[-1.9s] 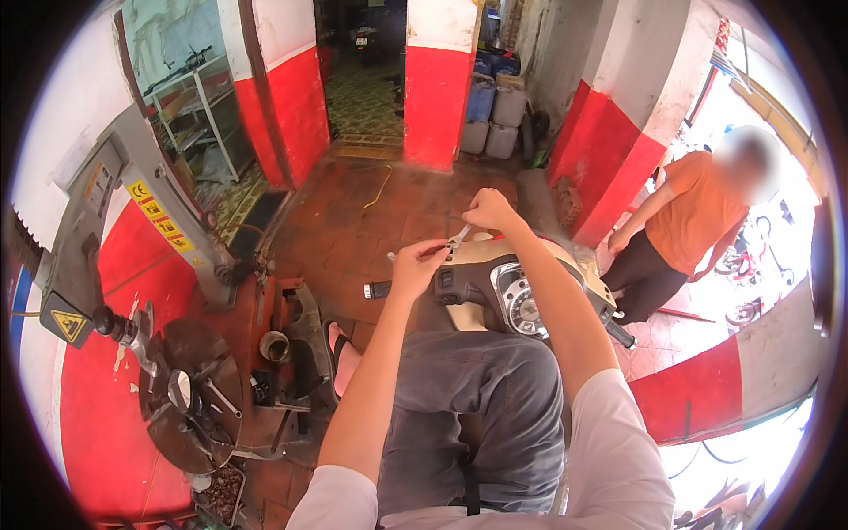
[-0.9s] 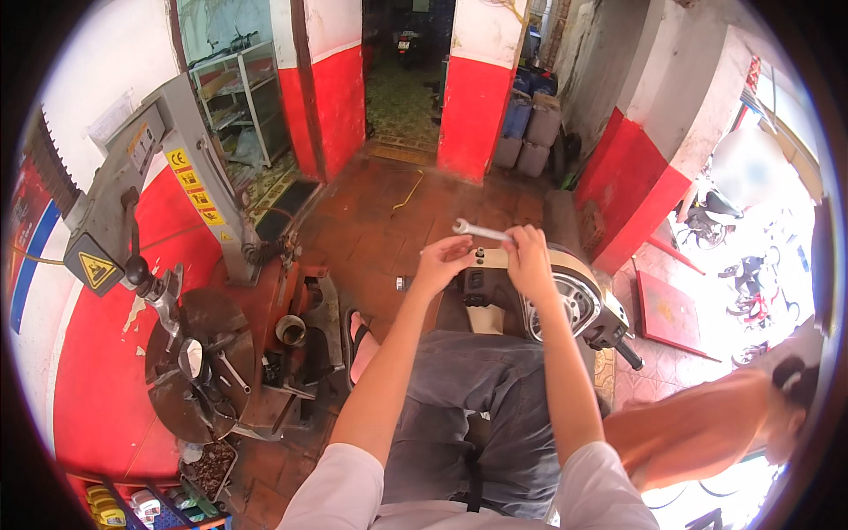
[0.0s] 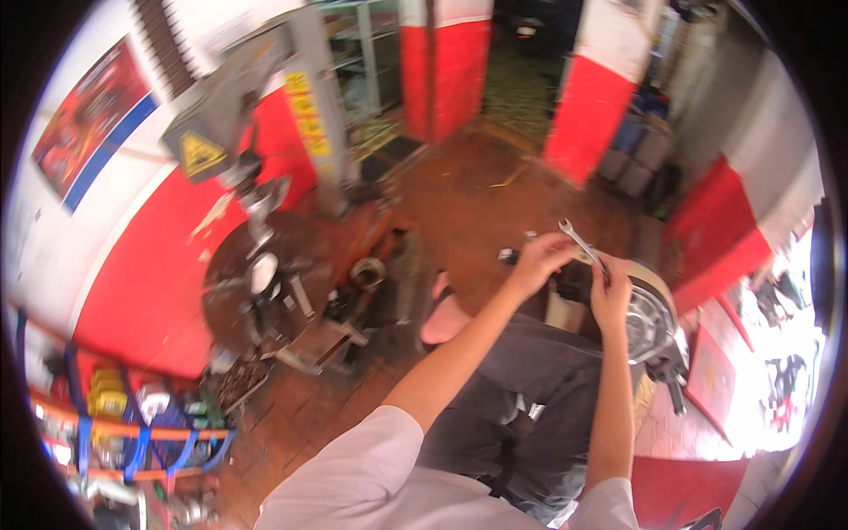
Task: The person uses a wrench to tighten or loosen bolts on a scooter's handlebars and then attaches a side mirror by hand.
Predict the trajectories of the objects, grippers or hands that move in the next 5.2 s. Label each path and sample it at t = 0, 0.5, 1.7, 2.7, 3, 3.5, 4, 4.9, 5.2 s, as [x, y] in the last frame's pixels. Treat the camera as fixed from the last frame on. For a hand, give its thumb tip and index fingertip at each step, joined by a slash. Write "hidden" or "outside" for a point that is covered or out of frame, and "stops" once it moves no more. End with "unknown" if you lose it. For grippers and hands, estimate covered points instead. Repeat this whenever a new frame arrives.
smaller silver wrench: [584, 246] [363, 334] [290, 315] stops
larger silver combination wrench: [302, 297] [302, 297] [294, 301] [405, 283] [558, 269] [627, 269] [616, 265] [577, 272] [610, 279]
left hand: [570, 251]/[571, 239] [348, 354]/[355, 351] [314, 313]/[302, 319] [408, 324]/[415, 323] [541, 337]/[541, 327] [583, 249]/[574, 241] [578, 248]/[580, 233] [564, 265]/[572, 241] [559, 262]/[568, 243]
right hand: [595, 266]/[597, 260] [437, 345]/[429, 326] [456, 357]/[444, 342] [442, 327]/[452, 294] [551, 285]/[551, 268] [631, 278]/[627, 265] [617, 271]/[615, 262] [569, 279]/[565, 261] [614, 285]/[607, 266]

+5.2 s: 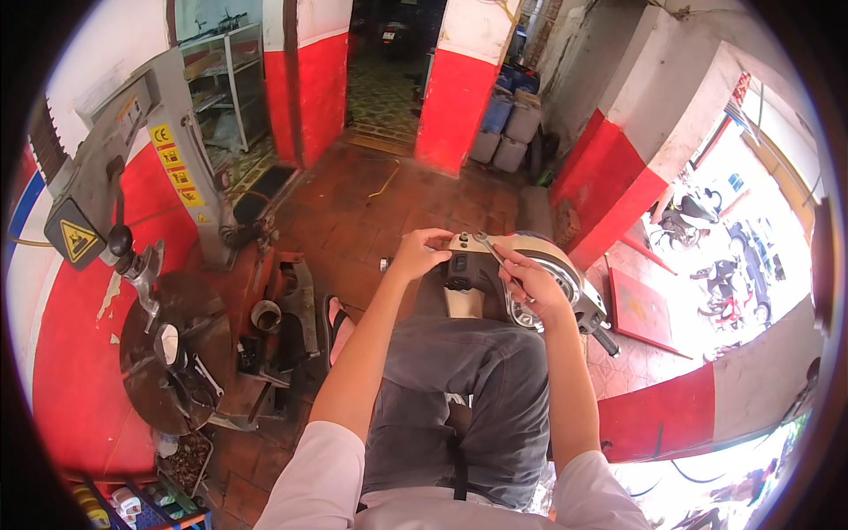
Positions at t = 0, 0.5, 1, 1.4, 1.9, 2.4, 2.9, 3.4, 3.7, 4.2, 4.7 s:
larger silver combination wrench: [501, 261] [489, 244] [493, 245] [459, 270] [491, 241] [494, 239] [500, 238] [493, 244] [491, 257] [491, 251] [491, 247]
right hand: [507, 265]/[497, 248] [502, 248]/[488, 241] [501, 244]/[486, 238] [450, 270]/[465, 247] [513, 246]/[492, 240] [510, 241]/[490, 235] [509, 240]/[491, 237] [501, 254]/[484, 244] [495, 260]/[483, 247] [497, 253]/[482, 242] [502, 253]/[485, 240]

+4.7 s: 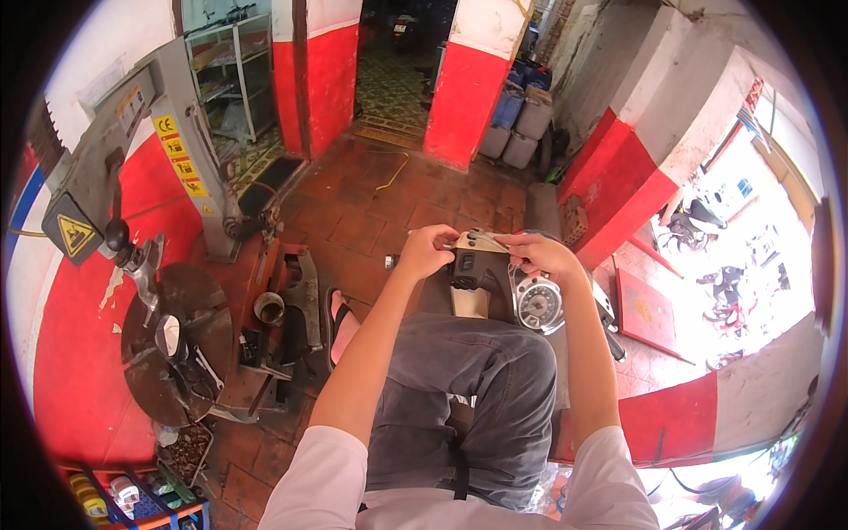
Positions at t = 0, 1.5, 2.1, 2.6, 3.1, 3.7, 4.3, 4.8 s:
larger silver combination wrench: [501, 245] [502, 256] [445, 250] [433, 229] [440, 206] [488, 195] [452, 206] [436, 211]
left hand: [449, 258]/[458, 238] [470, 235]/[473, 229] [435, 237]/[437, 244] [411, 222]/[410, 231] [427, 177]/[422, 174] [507, 183]/[506, 173] [452, 167]/[438, 197] [418, 175]/[422, 194]
right hand: [512, 253]/[495, 238] [510, 262]/[494, 247] [433, 250]/[470, 243] [446, 250]/[464, 237] [494, 262]/[484, 251] [515, 260]/[515, 248] [518, 266]/[519, 250] [515, 268]/[516, 252]

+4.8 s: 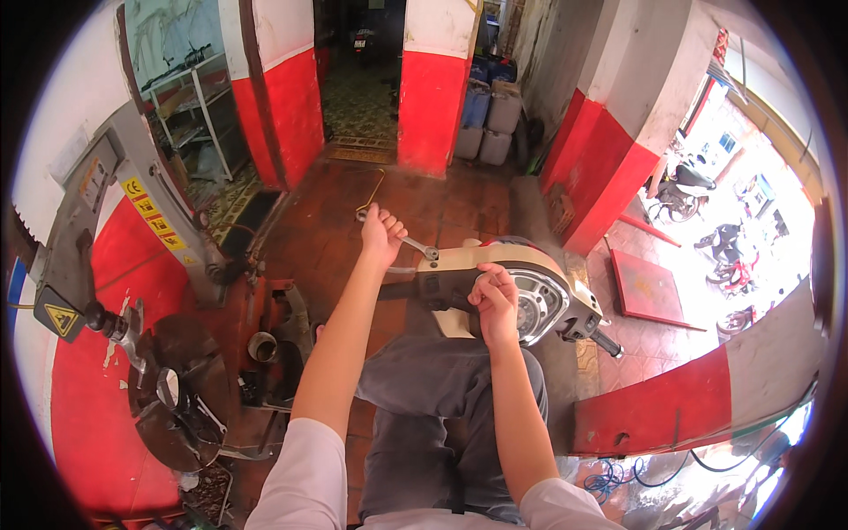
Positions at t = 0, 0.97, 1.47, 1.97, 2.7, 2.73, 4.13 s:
larger silver combination wrench: [398, 235] [387, 218] [390, 239] [395, 237] [428, 219] [432, 219] [392, 264]
left hand: [374, 201]/[380, 220] [364, 181]/[373, 206] [359, 213]/[368, 230] [373, 211]/[376, 227] [428, 179]/[431, 191] [431, 179]/[434, 191] [380, 251]/[380, 272]
right hand: [480, 284]/[480, 267] [472, 288]/[472, 268] [473, 289]/[473, 270] [469, 290]/[470, 270] [463, 294]/[463, 274] [463, 294]/[463, 274] [459, 287]/[458, 272]

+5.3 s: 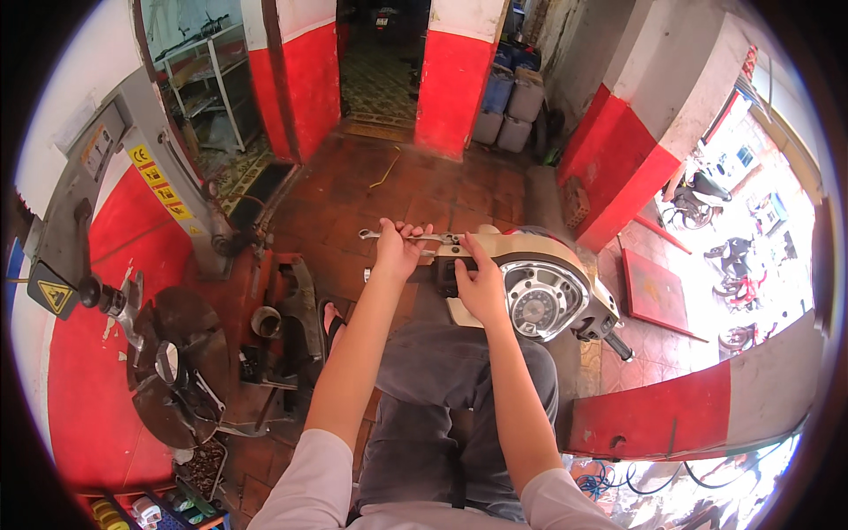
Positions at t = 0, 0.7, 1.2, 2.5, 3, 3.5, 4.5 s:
larger silver combination wrench: [407, 237] [385, 204] [392, 222] [409, 242] [408, 233] [410, 234] [427, 269]
left hand: [381, 215]/[399, 226] [383, 170]/[392, 199] [398, 200]/[396, 219] [376, 225]/[399, 236] [381, 208]/[401, 226] [384, 209]/[402, 228] [394, 267]/[418, 278]
right hand: [460, 263]/[469, 235] [466, 244]/[463, 221] [457, 241]/[456, 228] [456, 244]/[451, 227] [453, 243]/[455, 227] [453, 247]/[456, 233] [463, 247]/[445, 231]

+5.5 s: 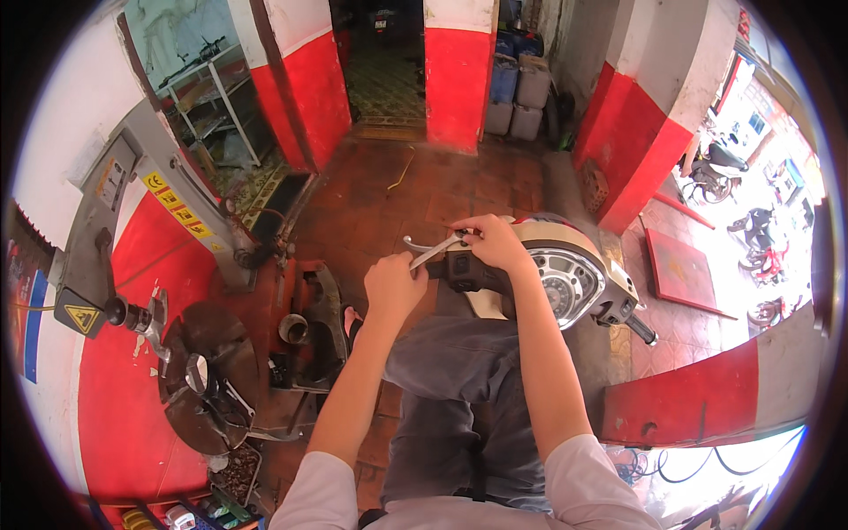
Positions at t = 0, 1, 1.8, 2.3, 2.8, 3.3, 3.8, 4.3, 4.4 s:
larger silver combination wrench: [425, 257] [420, 245] [421, 240] [326, 388] [320, 404] [327, 392] [349, 359] [559, 352] [574, 355]
small metal mirror adapter bolt: hidden hidden hidden hidden hidden hidden [325, 375] [510, 367] [529, 365]
left hand: [420, 267]/[411, 264] [398, 257]/[400, 256] [406, 274]/[404, 269] [284, 409]/[280, 404] [238, 394]/[236, 391] [231, 393]/[226, 389] [334, 381]/[313, 363] [507, 372]/[509, 355] [529, 373]/[534, 354]
right hand: [466, 241]/[455, 226] [399, 273]/[405, 272] [411, 272]/[401, 242] [328, 396]/[340, 411] [324, 405]/[335, 418] [329, 395]/[336, 410] [342, 387]/[343, 375] [500, 382]/[510, 363] [522, 378]/[532, 362]

